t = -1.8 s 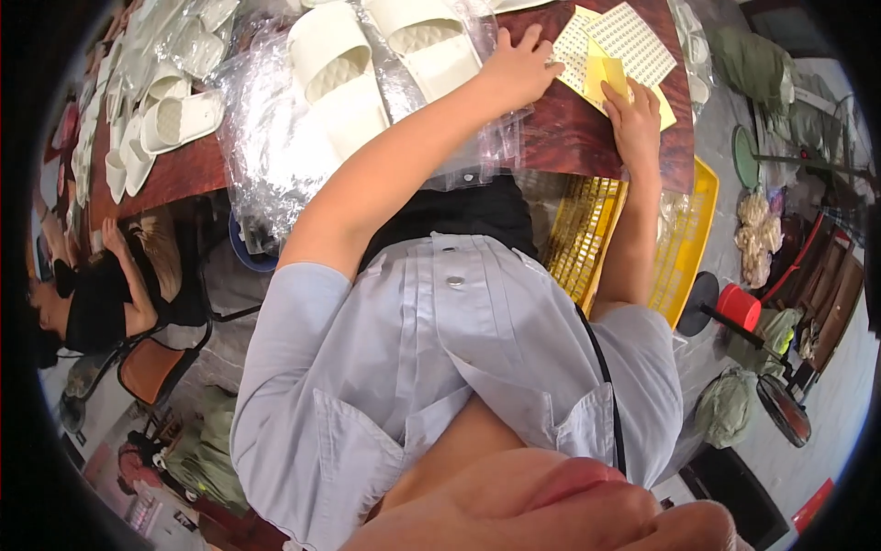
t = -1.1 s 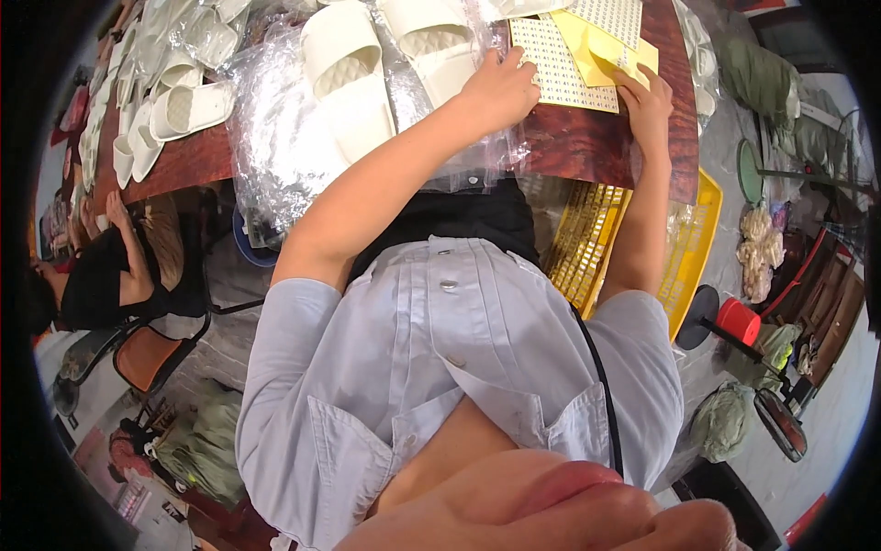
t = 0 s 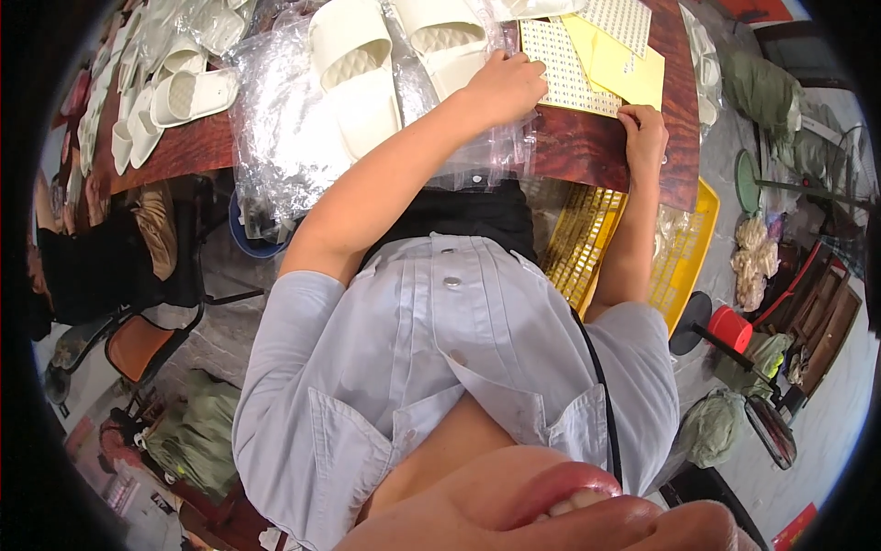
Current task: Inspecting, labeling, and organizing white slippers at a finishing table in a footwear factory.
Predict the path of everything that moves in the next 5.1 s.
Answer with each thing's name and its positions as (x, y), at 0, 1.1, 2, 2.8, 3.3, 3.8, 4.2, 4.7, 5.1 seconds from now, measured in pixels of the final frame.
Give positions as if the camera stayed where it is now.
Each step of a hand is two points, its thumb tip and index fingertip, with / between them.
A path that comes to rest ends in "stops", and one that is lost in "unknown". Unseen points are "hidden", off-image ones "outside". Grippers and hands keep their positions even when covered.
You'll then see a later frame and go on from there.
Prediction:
yellow sticker backing sheet: (619, 66) (594, 65) (574, 68) (577, 78) (590, 84) (560, 71) (560, 71) (572, 69) (572, 71)
white size sticker sheet: (618, 19) (618, 19) (618, 19) (618, 19) (601, 21) (604, 33) stops
yellow sheet of size stickers: (562, 69) (556, 83) (521, 58) stops
left hand: (520, 100)/(534, 95) (557, 63)/(546, 51) (574, 121)/(583, 94) (572, 120)/(592, 90) (559, 118)/(600, 74) (541, 157)/(547, 138) (422, 108)/(429, 90) (348, 104)/(349, 86) (346, 103)/(349, 86)
right hand: (623, 115)/(625, 111) (580, 74)/(576, 59) (614, 58)/(609, 33) (614, 61)/(609, 55) (618, 59)/(617, 52) (590, 64)/(587, 57) (580, 66)/(582, 63) (589, 69)/(592, 62) (590, 70)/(592, 64)

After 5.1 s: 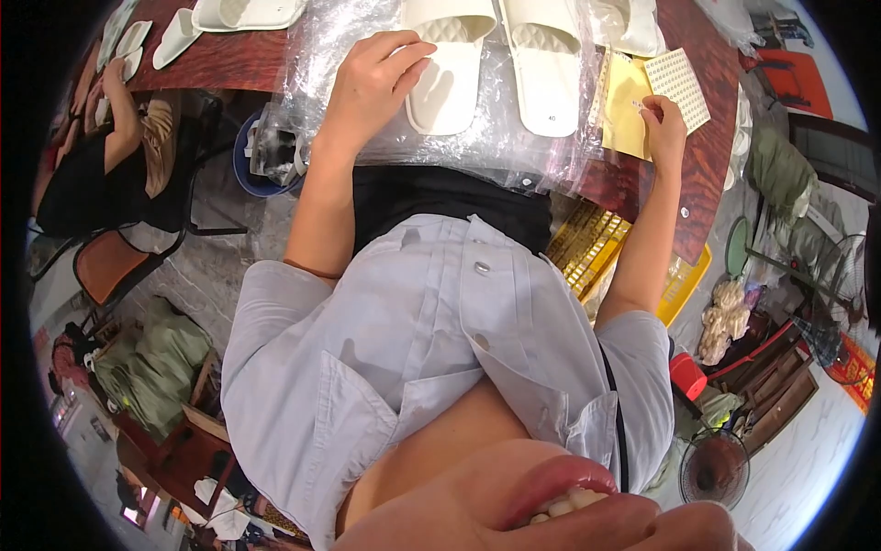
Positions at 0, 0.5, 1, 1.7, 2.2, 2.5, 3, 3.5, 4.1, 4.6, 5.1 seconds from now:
first pair of white slippers: (496, 52) (496, 52) (496, 52) (496, 52) (494, 28) (521, 33) outside hidden hidden hidden hidden
left hand: (420, 64)/(431, 49) (425, 68)/(433, 53) (418, 69)/(423, 55) (424, 127)/(453, 108) (433, 56)/(449, 32) (447, 49)/(450, 9) (496, 108)/(500, 44) (501, 117)/(505, 55) (493, 111)/(499, 56) (499, 78)/(541, 50) (516, 73)/(515, 32)
right hand: (644, 111)/(647, 105) (646, 113)/(654, 106) (498, 116)/(482, 100) (485, 101)/(472, 79) (489, 51)/(499, 30) (522, 42)/(532, 30) outside unknown

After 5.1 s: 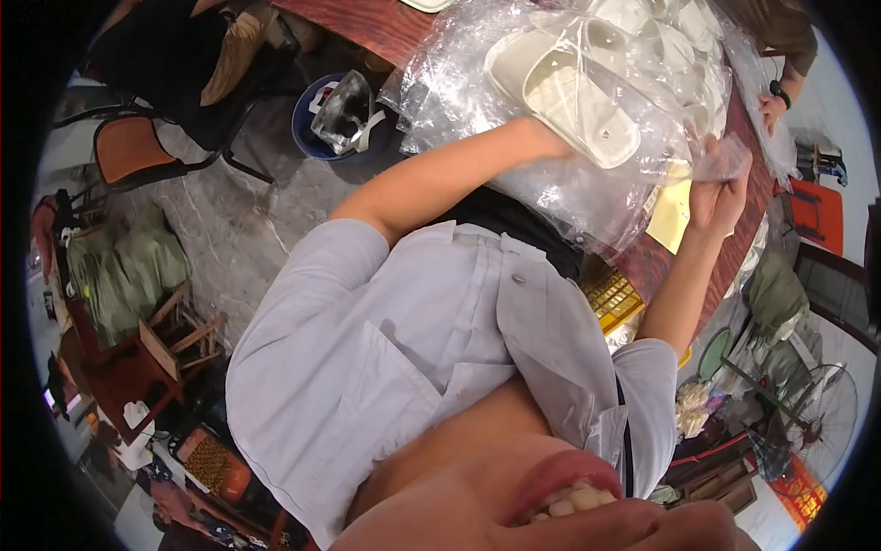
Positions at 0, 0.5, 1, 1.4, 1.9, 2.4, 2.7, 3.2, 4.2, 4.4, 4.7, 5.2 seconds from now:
second pair of white slippers: (585, 94) (601, 125) (409, 125) (565, 101) (617, 151) (609, 110) (609, 119) (602, 124) (593, 122) (595, 118) (598, 122) (621, 141)
clear plastic slipper bag: (626, 110) (632, 147) (403, 149) (579, 107) (622, 148) (618, 113) (618, 122) (611, 130) (603, 127) (601, 123) (584, 112) (497, 85)
left hand: (597, 144)/(609, 109) (585, 114)/(603, 92) (509, 175)/(531, 144) (564, 117)/(572, 99) (555, 130)/(580, 91) (567, 95)/(571, 43) (537, 28)/(540, 11) (577, 46)/(568, 18) (565, 46)/(574, 53) (576, 47)/(572, 50) (533, 22)/(536, 9) (454, 28)/(460, 5)
right hand: (742, 159)/(740, 164) (741, 184)/(706, 142) (478, 152)/(428, 80) (646, 112)/(643, 87) (671, 161)/(680, 160) (681, 121)/(683, 120) (698, 164)/(721, 161) (657, 166)/(659, 130) (595, 135)/(603, 66) (601, 132)/(593, 82) (609, 136)/(602, 96) (627, 154)/(609, 121)

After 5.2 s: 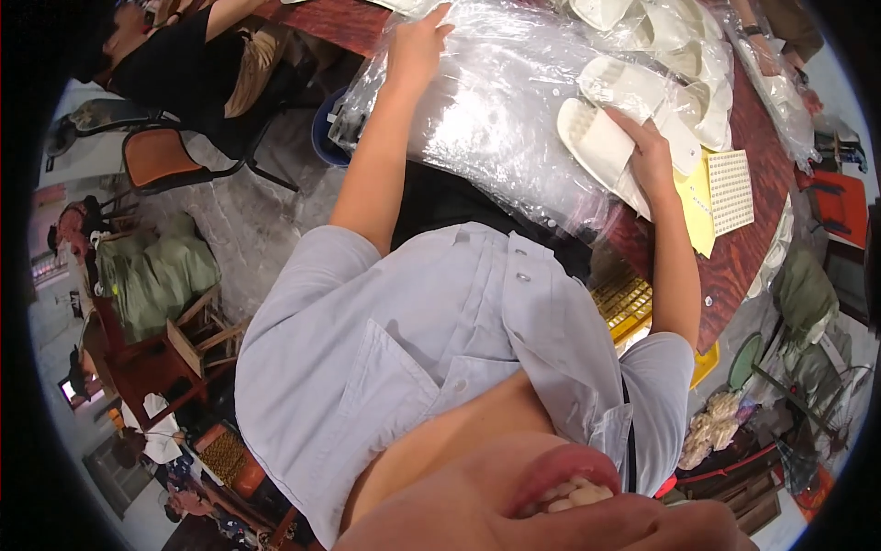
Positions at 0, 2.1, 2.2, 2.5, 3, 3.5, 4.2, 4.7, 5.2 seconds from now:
second pair of white slippers: (626, 131) (653, 135) (667, 147) (701, 179) (503, 159) (606, 76) (611, 102) stops
stack of clear plastic bags: (496, 117) (496, 117) (496, 117) (507, 107) (447, 98) (478, 87) (484, 106) (466, 65) (466, 65)
left hand: (448, 31)/(452, 9) (577, 140)/(590, 84) (579, 141)/(593, 85) (579, 142)/(604, 102) (572, 139)/(594, 100) (610, 152)/(618, 92) (491, 73)/(490, 52) (480, 75)/(483, 53) (524, 79)/(540, 50)
right hand: (633, 142)/(609, 109) (660, 135)/(660, 104) (678, 149)/(680, 120) (710, 185)/(719, 171) (528, 125)/(513, 72) (625, 79)/(621, 47) (607, 92)/(630, 65) (654, 159)/(653, 150) (579, 174)/(583, 165)

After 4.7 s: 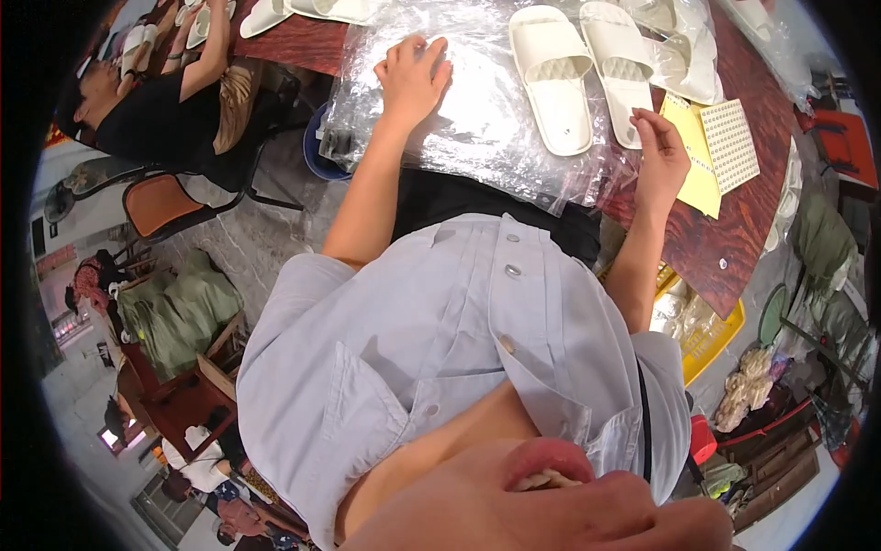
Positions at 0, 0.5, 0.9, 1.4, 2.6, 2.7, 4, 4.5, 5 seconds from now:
second pair of white slippers: (585, 76) (585, 76) (595, 74) (589, 77) (588, 74) (589, 74) outside hidden hidden
left hand: (448, 68)/(446, 45) (489, 64)/(499, 32) (574, 90)/(600, 57) (568, 94)/(589, 60) (561, 85)/(579, 51) (558, 80)/(569, 40) (584, 166)/(610, 131) (590, 160)/(610, 121) (362, 30)/(348, 8)
right hand: (642, 123)/(640, 113) (568, 151)/(570, 140) (572, 146)/(578, 138) (575, 142)/(580, 134) (584, 102)/(585, 81) (583, 99)/(587, 80) unknown

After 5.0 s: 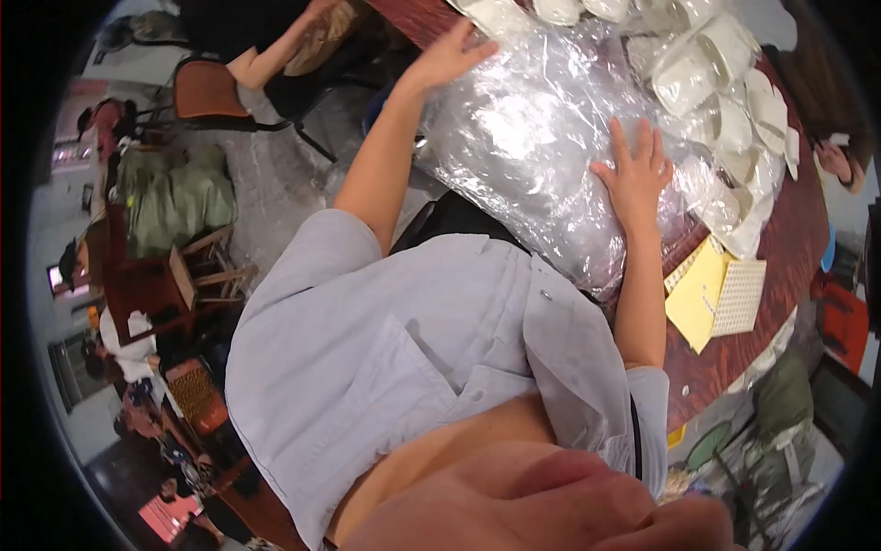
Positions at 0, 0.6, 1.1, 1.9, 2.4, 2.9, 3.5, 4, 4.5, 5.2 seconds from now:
stack of clear plastic bags: (551, 152) (553, 177) (558, 185) outside outside outside hidden hidden hidden hidden
third pair of white slippers: (705, 63) (705, 63) (705, 63) (705, 63) (705, 63) (678, 60) (615, 184) (614, 181) (618, 189) (627, 207)
clear plastic slipper bag: (695, 69) (695, 69) (695, 69) (695, 69) (695, 69) (669, 86) (619, 215) (613, 202) (593, 172) (599, 176)
left hand: (500, 47)/(495, 18) (525, 98)/(494, 81) (494, 60)/(507, 86) outside (337, 28)/(329, 7) (410, 94)/(411, 69) (574, 102)/(586, 74) (533, 133)/(554, 113) (488, 150)/(508, 128) (620, 132)/(645, 117)
right hand: (597, 167)/(615, 124) (603, 181)/(620, 139) (629, 171)/(645, 139) (695, 241)/(707, 229) (654, 105)/(671, 73) (681, 121)/(683, 108) (677, 307)/(678, 309) (603, 227)/(602, 198) (621, 222)/(618, 200) (628, 245)/(628, 228)

